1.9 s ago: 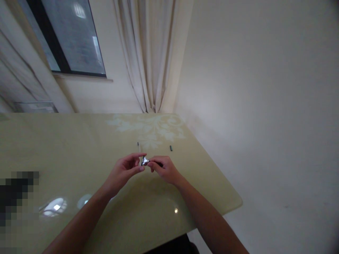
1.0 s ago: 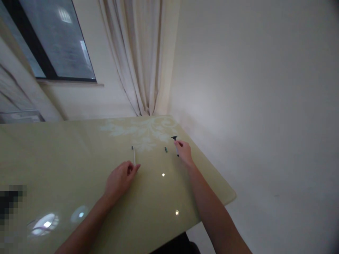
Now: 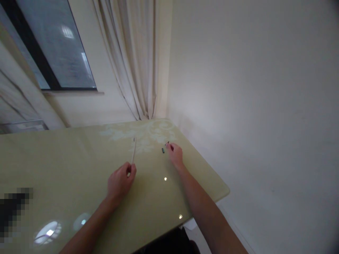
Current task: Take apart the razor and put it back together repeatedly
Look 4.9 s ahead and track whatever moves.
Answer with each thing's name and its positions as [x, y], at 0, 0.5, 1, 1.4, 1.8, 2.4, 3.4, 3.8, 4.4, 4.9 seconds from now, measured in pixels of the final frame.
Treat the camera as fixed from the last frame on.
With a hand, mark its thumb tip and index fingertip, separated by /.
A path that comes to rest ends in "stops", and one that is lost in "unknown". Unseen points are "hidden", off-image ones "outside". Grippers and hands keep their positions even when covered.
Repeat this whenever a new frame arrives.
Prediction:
white toothbrush with dark bristles: [133, 153] [149, 150] [179, 147] [178, 147] [179, 149] [179, 149] [179, 149] [179, 149] [179, 149] [176, 145]
left hand: [134, 165]/[131, 173] [141, 172]/[138, 175] [133, 167]/[131, 175] [133, 167]/[131, 176] [142, 176]/[141, 181] [140, 180]/[144, 180] [143, 185]/[143, 186] [143, 184]/[145, 185] [143, 182]/[144, 184] [148, 173]/[145, 177]
right hand: [166, 143]/[165, 149] [147, 153]/[143, 156] [180, 148]/[178, 151] [180, 149]/[179, 150] [143, 163]/[144, 154] [124, 197]/[127, 176] [128, 196]/[140, 177] [130, 194]/[140, 175] [130, 195]/[136, 174] [173, 143]/[171, 150]

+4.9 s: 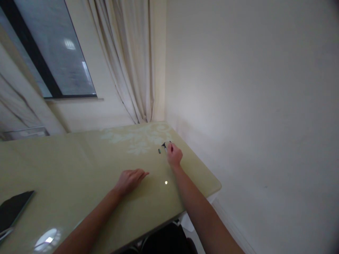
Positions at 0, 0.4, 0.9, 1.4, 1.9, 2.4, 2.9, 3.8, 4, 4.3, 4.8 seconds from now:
small green and black razor cartridge: [159, 151] [159, 151] [159, 151] [144, 162] [128, 164] [122, 162] [123, 164] [124, 165] [124, 166] [124, 166] [122, 164]
white toothbrush with dark bristles: [172, 145] [173, 147] [173, 147] [174, 147] [157, 147] [130, 166] [135, 161] [134, 165] [135, 163] [136, 164] [134, 167]
left hand: [146, 173]/[142, 178] [158, 156]/[155, 150] [161, 153]/[159, 151] [147, 166]/[144, 164] [132, 168]/[128, 163] [126, 169]/[123, 164] [126, 171]/[123, 165] [127, 174]/[124, 167] [126, 173]/[124, 166] stops
right hand: [169, 144]/[167, 151] [174, 147]/[174, 150] [173, 148]/[175, 147] [175, 150]/[176, 147] [159, 150]/[155, 144] [140, 165]/[132, 161] [141, 163]/[133, 160] [143, 165]/[133, 162] stops

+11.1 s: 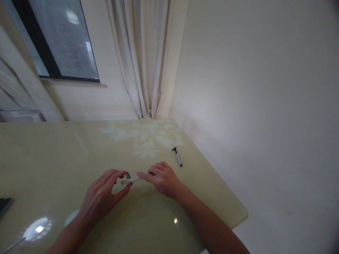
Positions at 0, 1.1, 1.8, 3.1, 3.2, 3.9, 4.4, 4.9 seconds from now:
white toothbrush with dark bristles: [138, 179] [142, 173] [138, 180] [138, 178] [143, 172] [143, 171] stops
left hand: [128, 182]/[127, 174] [127, 182]/[125, 173] [128, 183]/[127, 175] [128, 185]/[126, 176] [128, 185]/[126, 176] [130, 181]/[128, 174] [133, 179]/[130, 172] [132, 176]/[129, 170]

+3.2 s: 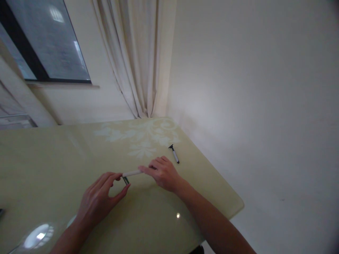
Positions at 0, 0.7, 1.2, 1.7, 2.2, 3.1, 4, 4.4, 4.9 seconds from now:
small green and black razor cartridge: [126, 181] [128, 178] [130, 177] [129, 172] [137, 167] stops
white toothbrush with dark bristles: [139, 171] [139, 171] [138, 171] [137, 170] [146, 163] [146, 163] [144, 166] [145, 165] [147, 163]
left hand: [125, 185]/[122, 176] [127, 182]/[124, 174] [130, 179]/[126, 172] [128, 177]/[126, 170] [136, 170]/[133, 166] stops
right hand: [146, 173]/[137, 171] [145, 174]/[137, 170] [145, 171]/[136, 168] [146, 169]/[138, 165] [151, 165]/[145, 160] stops

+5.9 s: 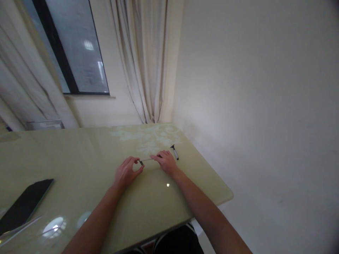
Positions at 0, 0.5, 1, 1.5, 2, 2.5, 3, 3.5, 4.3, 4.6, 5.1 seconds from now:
small green and black razor cartridge: [141, 163] [143, 163] [142, 163] [142, 162] [141, 163] [166, 153] [168, 153] [168, 154] [170, 151] [165, 152] [145, 161]
white toothbrush with dark bristles: [151, 159] [150, 160] [150, 159] [152, 158] [161, 148] [181, 148] [180, 148] [183, 150] hidden hidden [184, 153]
left hand: [141, 165]/[140, 161] [142, 165]/[140, 161] [141, 166]/[140, 161] [141, 165]/[139, 161] [142, 165]/[140, 161] [167, 156]/[165, 153] [168, 155]/[166, 151] [163, 162]/[162, 160] [156, 176]/[154, 180] [152, 170]/[151, 168] [144, 166]/[144, 159]
right hand: [154, 161]/[148, 158] [155, 161]/[148, 157] [154, 161]/[148, 158] [156, 160]/[149, 157] [164, 151]/[160, 147] [177, 150]/[180, 151] [181, 150]/[180, 150] [184, 152]/[183, 151] [170, 156]/[169, 151] [164, 157]/[165, 153] [143, 167]/[144, 160]

